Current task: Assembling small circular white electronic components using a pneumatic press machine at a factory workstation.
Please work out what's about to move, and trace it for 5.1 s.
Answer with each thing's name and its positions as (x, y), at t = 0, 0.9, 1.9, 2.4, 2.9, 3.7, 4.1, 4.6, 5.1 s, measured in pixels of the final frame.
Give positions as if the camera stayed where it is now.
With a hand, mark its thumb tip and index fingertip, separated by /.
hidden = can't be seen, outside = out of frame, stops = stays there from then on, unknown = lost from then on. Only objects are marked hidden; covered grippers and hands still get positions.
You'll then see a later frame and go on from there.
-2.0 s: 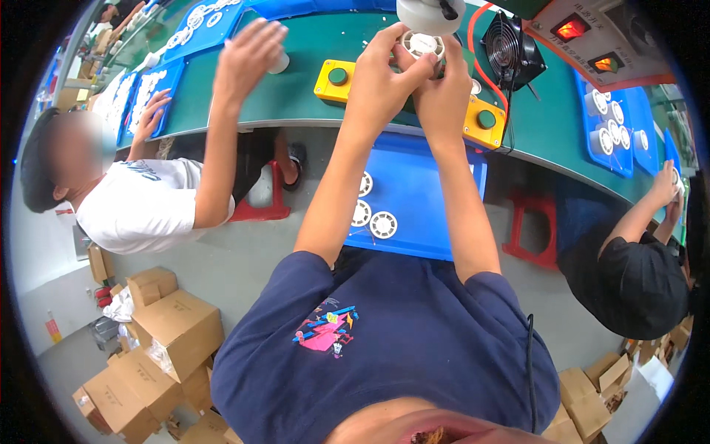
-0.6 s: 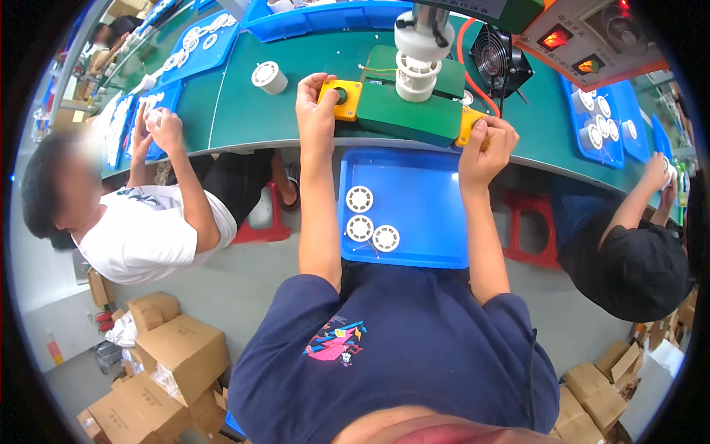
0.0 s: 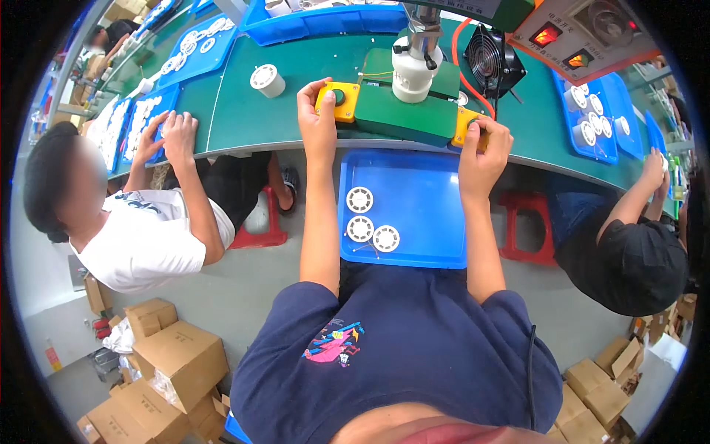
white cylindrical component with slotted cap: (413, 78) (412, 73) (521, 163) (426, 204) (404, 288) (398, 308) stops
white cylindrical component with slotted cap: (267, 81) (267, 74) (272, 78) (291, 79) hidden hidden hidden hidden hidden
left hand: (330, 91)/(325, 81) (292, 68)/(250, 70) (284, 80)/(248, 78) (437, 222)/(432, 172) (413, 296)/(410, 275) (413, 328)/(418, 312) (409, 326)/(415, 315) stops
right hand: (474, 126)/(478, 124) (396, 75)/(417, 53) (527, 171)/(535, 146) (440, 202)/(437, 190) (408, 288)/(409, 281) (396, 302)/(414, 303) stops

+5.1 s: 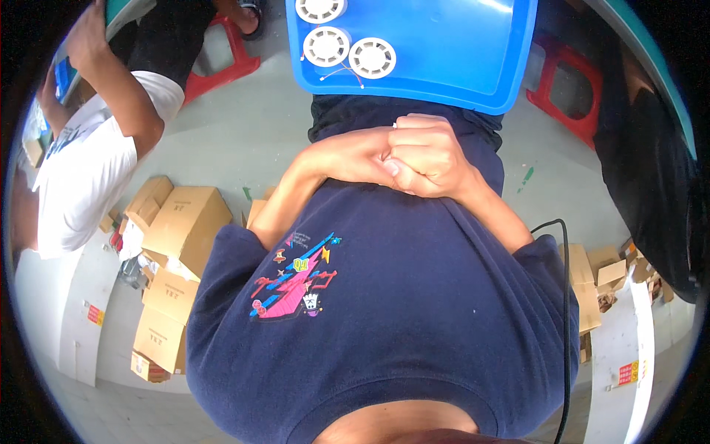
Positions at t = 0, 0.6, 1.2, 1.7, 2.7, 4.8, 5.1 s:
white cylindrical component with slotted cap: (390, 162) (405, 161) (403, 152) (422, 130) (447, 94) hidden hidden
left hand: (402, 184)/(418, 166) (417, 190)/(435, 147) (413, 180)/(421, 130) (432, 166)/(436, 109) (452, 128)/(443, 51) unknown
right hand: (381, 162)/(413, 165) (414, 167)/(420, 142) (527, 138)/(504, 145) (469, 134)/(464, 94) (480, 88)/(417, 61) unknown

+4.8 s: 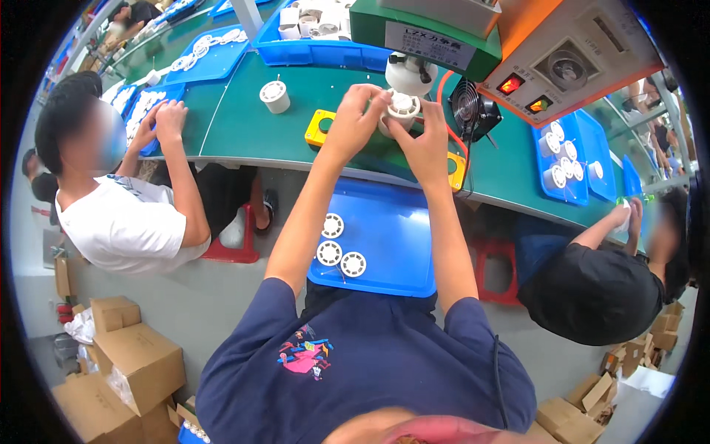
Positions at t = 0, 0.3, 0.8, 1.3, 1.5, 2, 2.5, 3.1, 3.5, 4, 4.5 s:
white cylindrical component with slotted cap: (401, 111) (400, 110) (396, 114) (396, 114) (396, 114) (408, 107) (507, 200) (547, 184) (560, 179) stops
white cylindrical component with slotted cap: (275, 97) (275, 97) (275, 97) (275, 97) (275, 97) (275, 97) (277, 94) (271, 112) (313, 96) (392, 100) (401, 104)
left hand: (381, 95)/(383, 93) (381, 109)/(379, 101) (325, 124)/(328, 107) (320, 116)/(317, 108) (314, 114)/(307, 106) (283, 104)/(251, 101) (286, 92)/(258, 86) (278, 111)/(245, 99) (331, 107)/(288, 78) (408, 111)/(379, 75) (418, 118)/(392, 78)
right hand: (387, 121)/(408, 100) (389, 123)/(409, 103) (441, 169)/(445, 169) (445, 162)/(450, 158) (424, 141)/(442, 129) (388, 112)/(408, 98) (530, 203)/(495, 169) (538, 177)/(560, 181) (551, 175)/(569, 181) (439, 131)/(455, 117) (393, 120)/(428, 87)

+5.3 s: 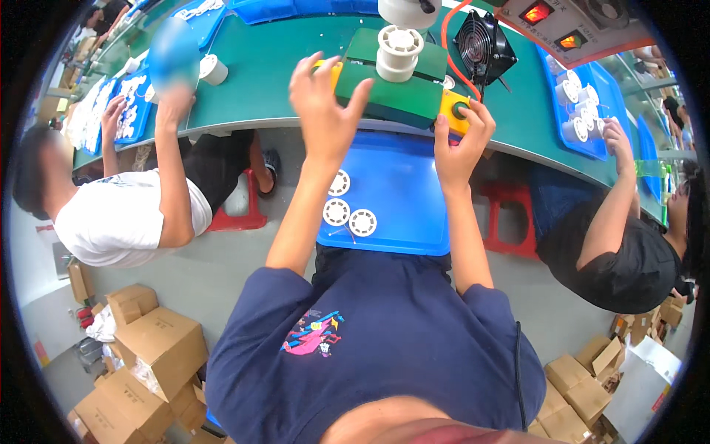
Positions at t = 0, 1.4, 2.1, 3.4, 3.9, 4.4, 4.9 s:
white cylindrical component with slotted cap: (398, 50) (400, 50) (482, 112) (577, 124) stops
white cylindrical component with slotted cap: (213, 70) (213, 70) (213, 70) (208, 71) (217, 70) (341, 55) (386, 44)
left hand: (370, 85)/(333, 55) (316, 97)/(302, 78) (242, 99)/(216, 97) (231, 64)/(190, 78) (233, 69)/(195, 70) (354, 74)/(313, 33) (392, 68)/(362, 22)
right hand: (438, 117)/(460, 108) (373, 66)/(411, 45) (475, 126)/(500, 92) (568, 118)/(585, 124) (507, 131)/(512, 124) (351, 79)/(392, 43) (373, 54)/(397, 30)

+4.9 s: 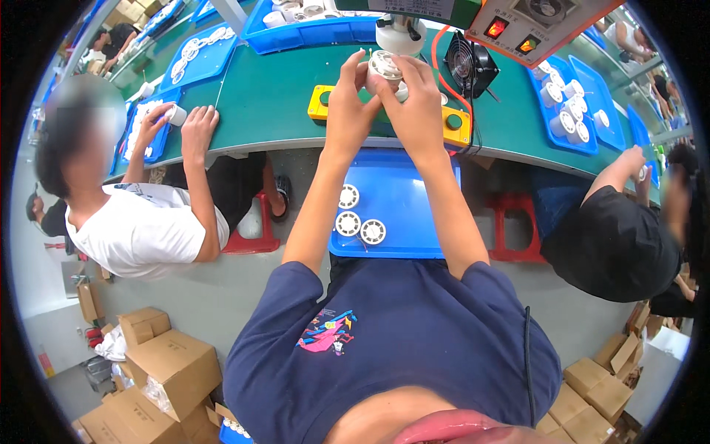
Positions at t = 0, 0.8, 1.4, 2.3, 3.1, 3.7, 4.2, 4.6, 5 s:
white cylindrical component with slotted cap: (385, 70) (395, 84) (417, 147) (421, 160) (400, 80) (398, 73) (393, 72) (391, 71) (394, 78)
left hand: (392, 91)/(364, 52) (405, 106)/(371, 65) (418, 174)/(396, 128) (419, 184)/(398, 138) (396, 101)/(390, 61) (400, 91)/(386, 54) (392, 93)/(376, 57) (318, 91)/(309, 81) (318, 98)/(317, 86)
right hand: (376, 79)/(394, 57) (387, 98)/(409, 68) (408, 168)/(431, 133) (410, 181)/(437, 148) (389, 98)/(413, 63) (389, 83)/(408, 57) (381, 79)/(399, 57) (378, 76)/(397, 55) (438, 114)/(457, 102)

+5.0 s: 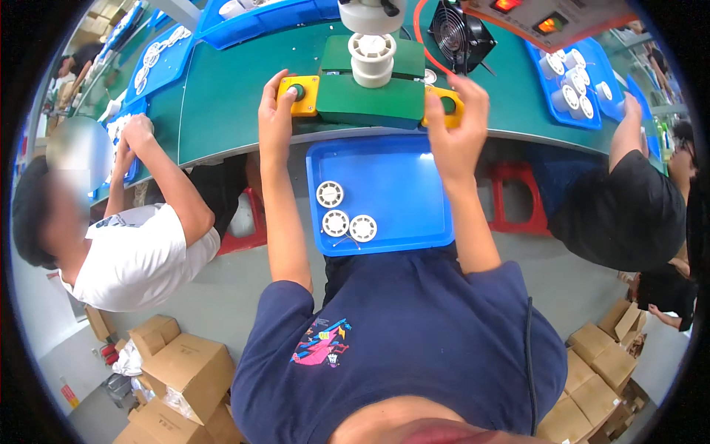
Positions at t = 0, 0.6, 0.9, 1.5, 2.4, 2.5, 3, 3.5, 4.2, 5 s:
white cylindrical component with slotted cap: (372, 55) (372, 55) (372, 55) (387, 35) (566, 99) (563, 101) hidden hidden hidden hidden
white cylindrical component with slotted cap: (363, 228) (363, 228) (363, 228) (365, 228) (414, 190) (422, 183) (390, 185) (415, 210) (416, 197) (407, 187)
left hand: (289, 88)/(288, 73) (295, 88)/(284, 72) (288, 122)/(273, 111) (364, 242)/(366, 212) (421, 210)/(403, 158) (433, 207)/(415, 149) (415, 203)/(388, 162) (428, 220)/(419, 190) (429, 208)/(412, 172) (432, 201)/(400, 162)
right hand: (428, 97)/(450, 82) (439, 101)/(450, 99) (398, 86)/(420, 65) (356, 49)/(389, 25) (550, 102)/(572, 106) (499, 147)/(508, 122) (393, 206)/(399, 178) (411, 203)/(421, 193) (400, 213)/(423, 173) (393, 204)/(416, 165)

